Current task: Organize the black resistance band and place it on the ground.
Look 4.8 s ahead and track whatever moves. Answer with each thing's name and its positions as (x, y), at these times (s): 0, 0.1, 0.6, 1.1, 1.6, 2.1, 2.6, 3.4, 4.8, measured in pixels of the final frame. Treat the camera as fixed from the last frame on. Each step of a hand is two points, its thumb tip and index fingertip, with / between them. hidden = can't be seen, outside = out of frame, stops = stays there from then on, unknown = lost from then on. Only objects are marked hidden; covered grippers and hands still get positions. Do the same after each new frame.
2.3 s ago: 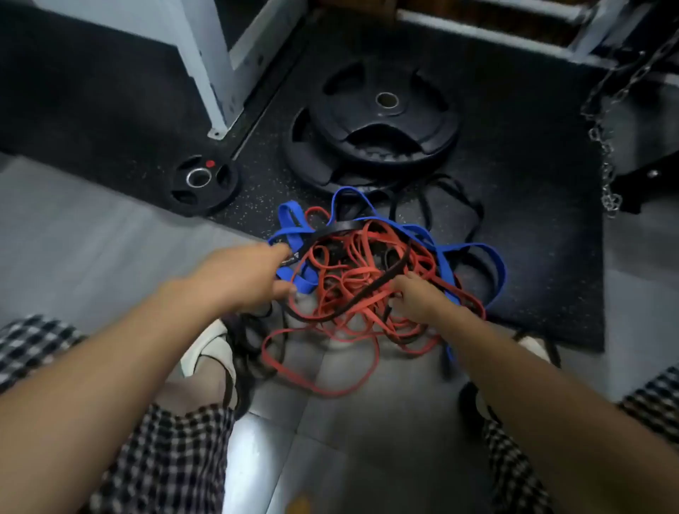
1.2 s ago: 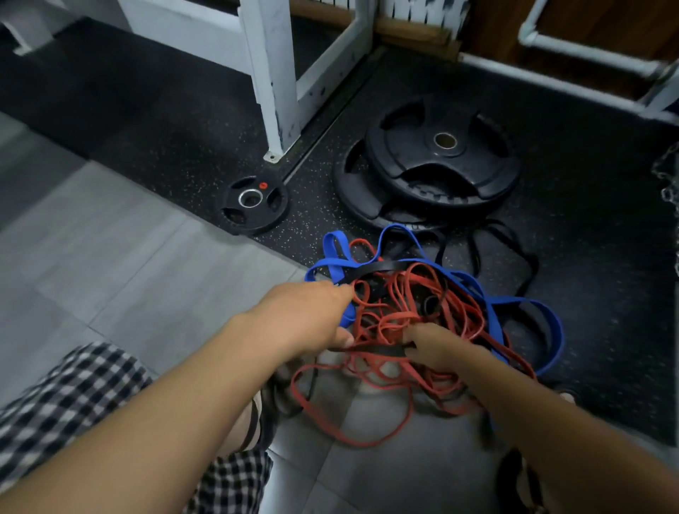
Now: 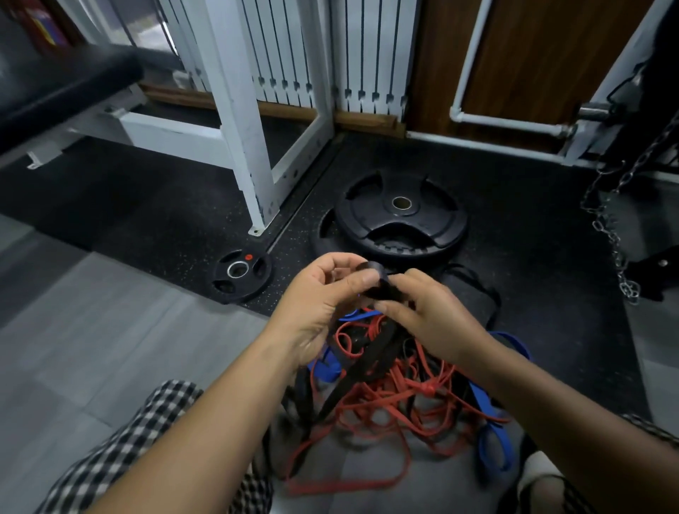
black resistance band: (366, 334) (364, 344) (365, 338) (383, 334) (379, 341) (379, 340) (414, 314) (362, 313) (308, 294)
left hand: (373, 275)/(369, 265) (364, 272)/(367, 277) (352, 259)/(358, 275) (373, 292)/(379, 266) (379, 289)/(387, 284) (373, 279)/(373, 276) (437, 358)/(437, 332) (354, 241)/(358, 229) (293, 257)/(293, 263)
right hand: (374, 298)/(370, 285) (369, 309)/(365, 285) (374, 298)/(368, 284) (397, 294)/(387, 273) (400, 304)/(390, 284) (389, 302)/(379, 283) (414, 229)/(405, 226) (349, 303)/(349, 302) (344, 305)/(348, 280)

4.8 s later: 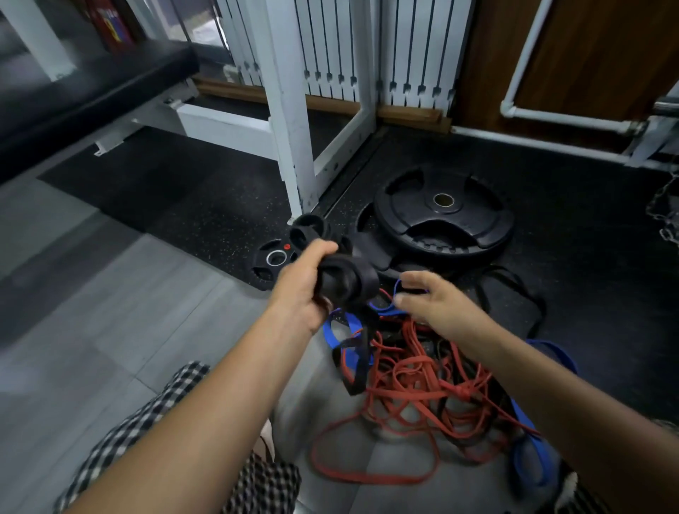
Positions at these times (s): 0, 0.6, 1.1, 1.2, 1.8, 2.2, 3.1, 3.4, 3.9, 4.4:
black resistance band: (345, 286) (326, 272) (260, 273) (253, 303) (238, 315) stops
black resistance band: (509, 297) (509, 297) (509, 297) (509, 297) (509, 297) (509, 297) (484, 286) (471, 300) (538, 386) (498, 370)
bunch of red resistance bands: (419, 392) (419, 392) (419, 392) (419, 392) (419, 392) (419, 392) (411, 382) (413, 386) (424, 416) (439, 420)
blue resistance band: (520, 413) (520, 413) (520, 413) (520, 413) (520, 413) (520, 413) (413, 325) (410, 348) (442, 462) (489, 395)
left hand: (342, 246)/(342, 251) (331, 266)/(313, 249) (282, 255)/(241, 238) (252, 257)/(204, 262) (380, 324)/(359, 291) (406, 318)/(392, 282) (378, 321)/(372, 289) (358, 330)/(350, 299) (384, 338)/(379, 304) (426, 348)/(447, 347)
right hand: (387, 298)/(391, 273) (403, 271)/(400, 271) (405, 307)/(405, 309) (401, 308)/(403, 309) (486, 405)/(490, 413) (510, 357)/(510, 360) (403, 356)/(402, 356) (413, 355)/(429, 361) (457, 374)/(463, 375) (470, 363)/(463, 354)

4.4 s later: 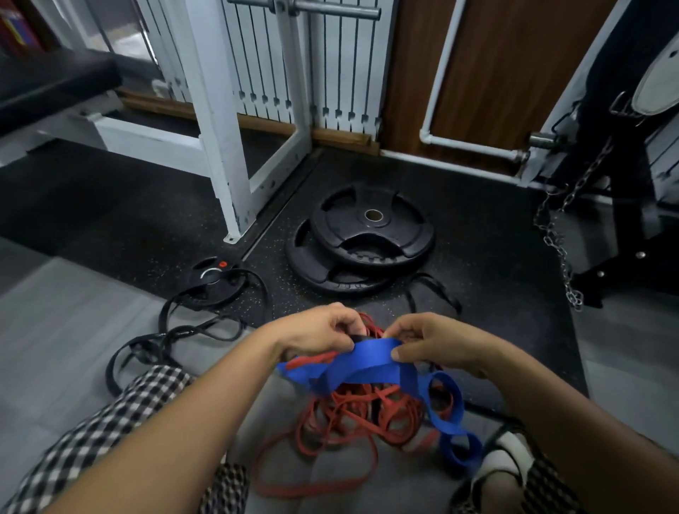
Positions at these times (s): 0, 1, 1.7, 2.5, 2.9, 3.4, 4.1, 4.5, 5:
black resistance band: (366, 339) (374, 326) (376, 306) (378, 240) (412, 261) (388, 275) (366, 304) (377, 271) (232, 289)
bunch of red resistance bands: (359, 408) (355, 404) (357, 401) (350, 394) stops
blue resistance band: (366, 362) (364, 355) (382, 343) (393, 416) stops
left hand: (348, 346)/(365, 342) (368, 324)/(374, 323) (382, 332)/(376, 304) (349, 223)/(335, 199) (399, 302)/(394, 297) (386, 237)/(382, 232) (375, 259)/(378, 242) (367, 313)/(362, 240) (236, 272)/(239, 258)
right hand: (384, 354)/(378, 347) (373, 325)/(373, 333) (383, 288)/(383, 298) (377, 278)/(381, 290) (469, 195)/(458, 198) (380, 268)/(381, 287) (358, 305)/(367, 281) (359, 256)/(354, 262) (306, 290)/(317, 280)

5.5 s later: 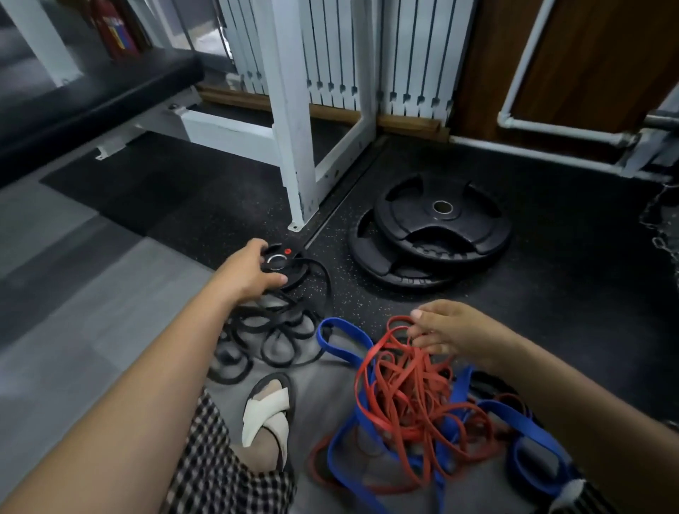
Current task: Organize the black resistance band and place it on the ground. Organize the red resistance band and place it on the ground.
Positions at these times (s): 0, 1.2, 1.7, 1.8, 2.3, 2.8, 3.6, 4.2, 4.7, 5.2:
bunch of red resistance bands: (412, 397) (407, 388) (476, 374) (498, 370) (590, 354) (589, 273) (602, 334) (558, 336) (568, 319) (667, 245)
blue resistance band: (451, 424) (451, 424) (473, 407) (469, 457) hidden hidden hidden hidden hidden hidden
left hand: (287, 278)/(267, 243) (378, 335)/(379, 291) (392, 379)/(389, 329) (400, 391)/(397, 336) (535, 357)/(469, 257) (530, 322)/(531, 325) (482, 281)/(487, 276) (452, 278)/(456, 293) (531, 319)/(506, 273) (551, 392)/(527, 354)
right hand: (409, 312)/(405, 320) (398, 444)/(400, 440) (527, 293)/(519, 314) (556, 279)/(548, 302) outside outside (610, 235)/(613, 233) (576, 272)/(567, 269) (626, 209)/(627, 223) outside

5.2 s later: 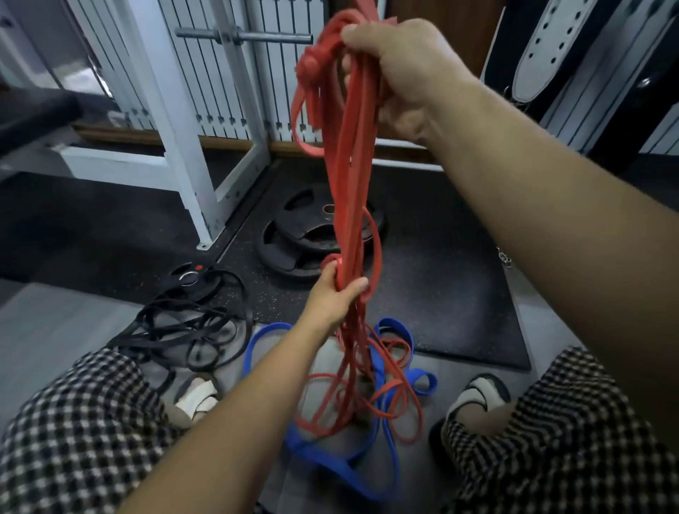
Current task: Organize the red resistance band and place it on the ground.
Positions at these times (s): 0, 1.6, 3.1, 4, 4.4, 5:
bunch of red resistance bands: (348, 170) hidden (481, 322) stops
single red resistance band: (390, 382) (390, 382) (361, 388) (349, 179) (427, 245) (479, 272)

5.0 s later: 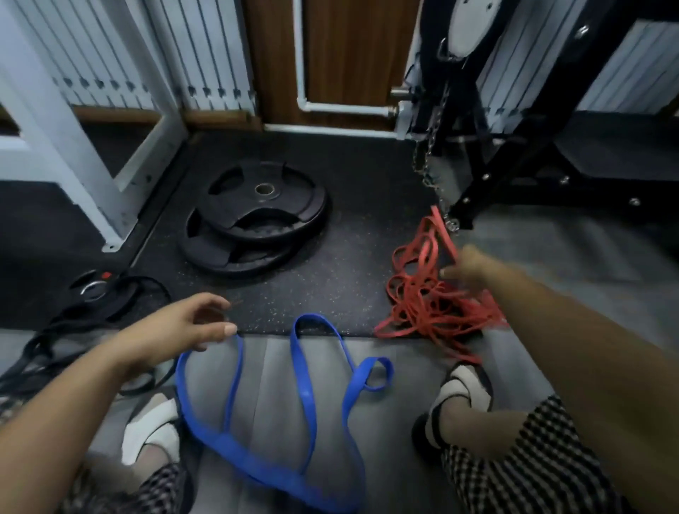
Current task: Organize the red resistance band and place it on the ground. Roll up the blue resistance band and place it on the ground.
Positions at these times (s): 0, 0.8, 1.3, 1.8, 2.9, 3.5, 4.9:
single red resistance band: (430, 254) (388, 267) (388, 267) hidden hidden hidden hidden
blue resistance band: (292, 440) (294, 454) (242, 331) (252, 249) (223, 216) (233, 219) (250, 227)
left hand: (236, 336)/(236, 313) (223, 348)/(222, 308) (213, 346)/(207, 309) (252, 266)/(244, 233) (219, 195)/(225, 199) (212, 211)/(218, 186) (236, 213)/(237, 200)
right hand: (437, 280)/(450, 275) (313, 472)/(303, 460) (250, 319)/(251, 314) (263, 244)/(269, 224) (212, 225)/(218, 207) (228, 221)/(222, 196) (244, 229)/(246, 218)

